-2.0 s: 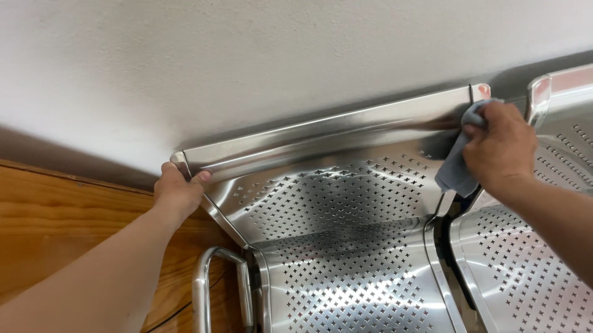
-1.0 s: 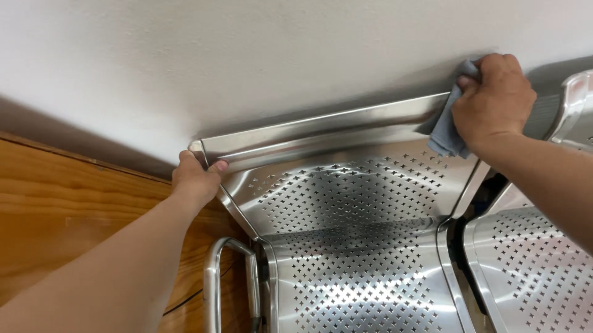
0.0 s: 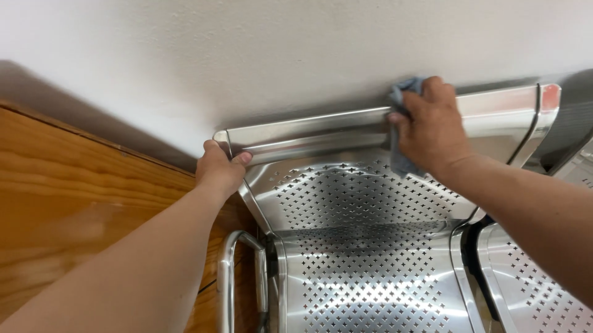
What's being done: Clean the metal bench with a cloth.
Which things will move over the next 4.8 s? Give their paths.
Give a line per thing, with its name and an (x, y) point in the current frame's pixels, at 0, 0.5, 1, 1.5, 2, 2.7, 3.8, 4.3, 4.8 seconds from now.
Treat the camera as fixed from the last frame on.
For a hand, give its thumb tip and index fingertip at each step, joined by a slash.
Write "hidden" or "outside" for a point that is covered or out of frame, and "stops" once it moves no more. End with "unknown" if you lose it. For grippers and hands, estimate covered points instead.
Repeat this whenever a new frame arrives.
blue-gray cleaning cloth: (401, 125) (468, 117) (354, 129) (514, 112) (332, 127) (485, 125) (285, 138) (365, 116) (434, 97)
left hand: (248, 154)/(220, 151) (252, 155)/(220, 152) (251, 156)/(223, 156) (254, 155)/(226, 152) (256, 152)/(230, 150) (257, 152)/(228, 150) (242, 172)/(231, 138) (275, 166)/(272, 147) (253, 178)/(253, 165)
right hand: (393, 118)/(397, 103) (468, 111)/(473, 105) (349, 129)/(350, 114) (498, 116)/(521, 114) (329, 150)/(331, 131) (486, 125)/(491, 130) (285, 141)/(280, 133) unknown

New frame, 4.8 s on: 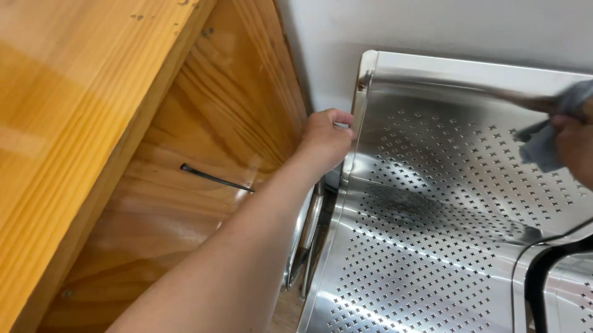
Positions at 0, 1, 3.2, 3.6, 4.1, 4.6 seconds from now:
blue-gray cleaning cloth: (554, 130) (401, 72) hidden (410, 78) (484, 98) (570, 123)
left hand: (348, 133)/(351, 121) (326, 135)/(329, 121) (343, 138)/(345, 127) (337, 137)/(339, 125) (360, 139)/(360, 130) (416, 146)/(418, 136)
right hand: (543, 112)/(541, 112) (392, 76)/(405, 68) unknown

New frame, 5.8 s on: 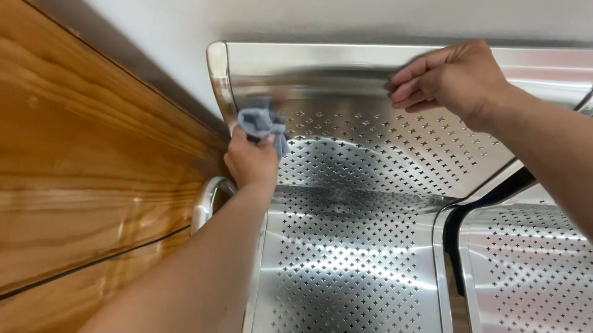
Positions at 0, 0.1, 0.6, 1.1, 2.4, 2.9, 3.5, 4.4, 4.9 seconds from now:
blue-gray cleaning cloth: (263, 127) (261, 139) (318, 118) (449, 89) (479, 136) (434, 90) (458, 130) (451, 146) (416, 130)
left hand: (268, 129)/(251, 119) (273, 143)/(257, 137) (320, 138)/(309, 125) (435, 110)/(435, 97) (469, 148)/(474, 146) (422, 114)/(428, 106) (437, 152)/(448, 142) (359, 144)/(366, 129) (332, 148)/(339, 134)
right hand: (416, 84)/(397, 81) (417, 89)/(394, 85) (403, 157)/(390, 159) (450, 201)/(437, 194) (477, 174)/(464, 170) (459, 175)/(448, 169) (454, 157)/(440, 156) (489, 146)/(488, 139) (441, 122)/(466, 118)

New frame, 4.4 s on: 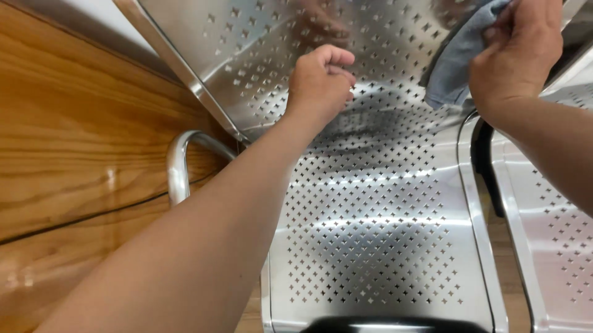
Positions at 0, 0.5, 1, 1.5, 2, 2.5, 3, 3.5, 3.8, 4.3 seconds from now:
blue-gray cleaning cloth: (461, 57) (417, 49) (484, 70) (362, 58) (403, 50) (460, 39) (354, 54) (500, 50) (358, 77) (448, 14)
left hand: (343, 78)/(350, 59) (313, 89)/(319, 72) (280, 87)/(290, 72) (264, 88)/(270, 70) (268, 69)/(271, 50) (244, 37)/(255, 64) (250, 13)/(267, 52) (235, 39)/(246, 81) (240, 25)/(253, 68) (228, 30)/(241, 73)
right hand: (512, 45)/(508, 35) (448, 31)/(478, 16) (442, 50)/(443, 28) (369, 60)/(372, 48) (406, 53)/(414, 42) (463, 35)/(478, 27) (365, 57)/(364, 53) (503, 47)/(516, 46) (370, 85)/(372, 83) (441, 41)/(443, 40)

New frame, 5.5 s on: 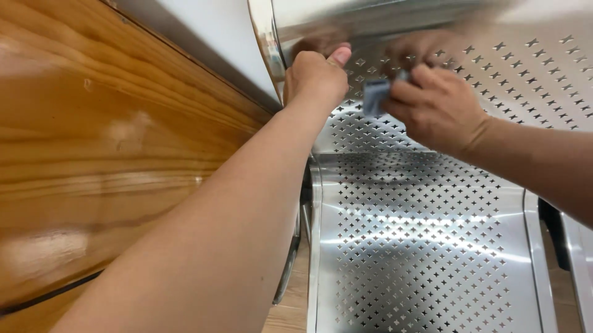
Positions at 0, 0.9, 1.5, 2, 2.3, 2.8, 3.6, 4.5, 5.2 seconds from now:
blue-gray cleaning cloth: (382, 94) (547, 64) (425, 21) outside outside (590, 244) (520, 285) (442, 272) (429, 288)
left hand: (347, 47)/(335, 76) (358, 66)/(339, 90) (355, 75)/(336, 98) (349, 74)/(329, 102) (350, 80)/(337, 102) (421, 177)/(411, 187) (463, 264)/(446, 237) (433, 269)/(432, 261) (429, 276)/(426, 261)
right hand: (403, 114)/(386, 111) (556, 67)/(566, 52) (434, 37)/(435, 22) outside outside outside (520, 264)/(514, 248) (440, 281)/(443, 258) (435, 304)/(429, 276)

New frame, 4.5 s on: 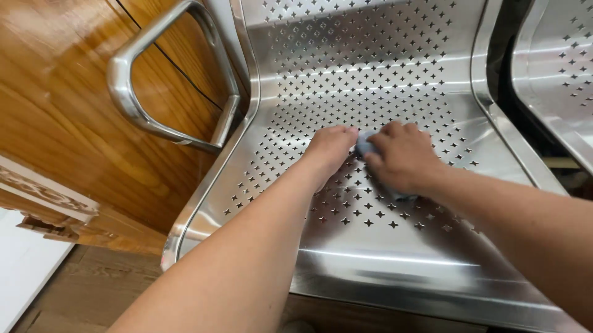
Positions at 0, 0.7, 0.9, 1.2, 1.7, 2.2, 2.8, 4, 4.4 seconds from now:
blue-gray cleaning cloth: (373, 153) (354, 159) (373, 157) (400, 140) (449, 126) (428, 132) (401, 147) (375, 145) (462, 164)
left hand: (355, 133)/(359, 138) (346, 130)/(350, 132) (340, 127)/(345, 131) (338, 123)/(339, 131) (343, 125)/(342, 132) (340, 124)/(341, 134) (338, 130)/(340, 138) (309, 168)/(309, 169) (310, 171)/(315, 175)
right hand: (370, 157)/(375, 141) (359, 172)/(357, 154) (385, 163)/(378, 145) (398, 147)/(398, 133) (439, 127)/(445, 115) (428, 136)/(427, 120) (405, 152)/(400, 135) (374, 145)/(375, 127) (457, 169)/(456, 146)

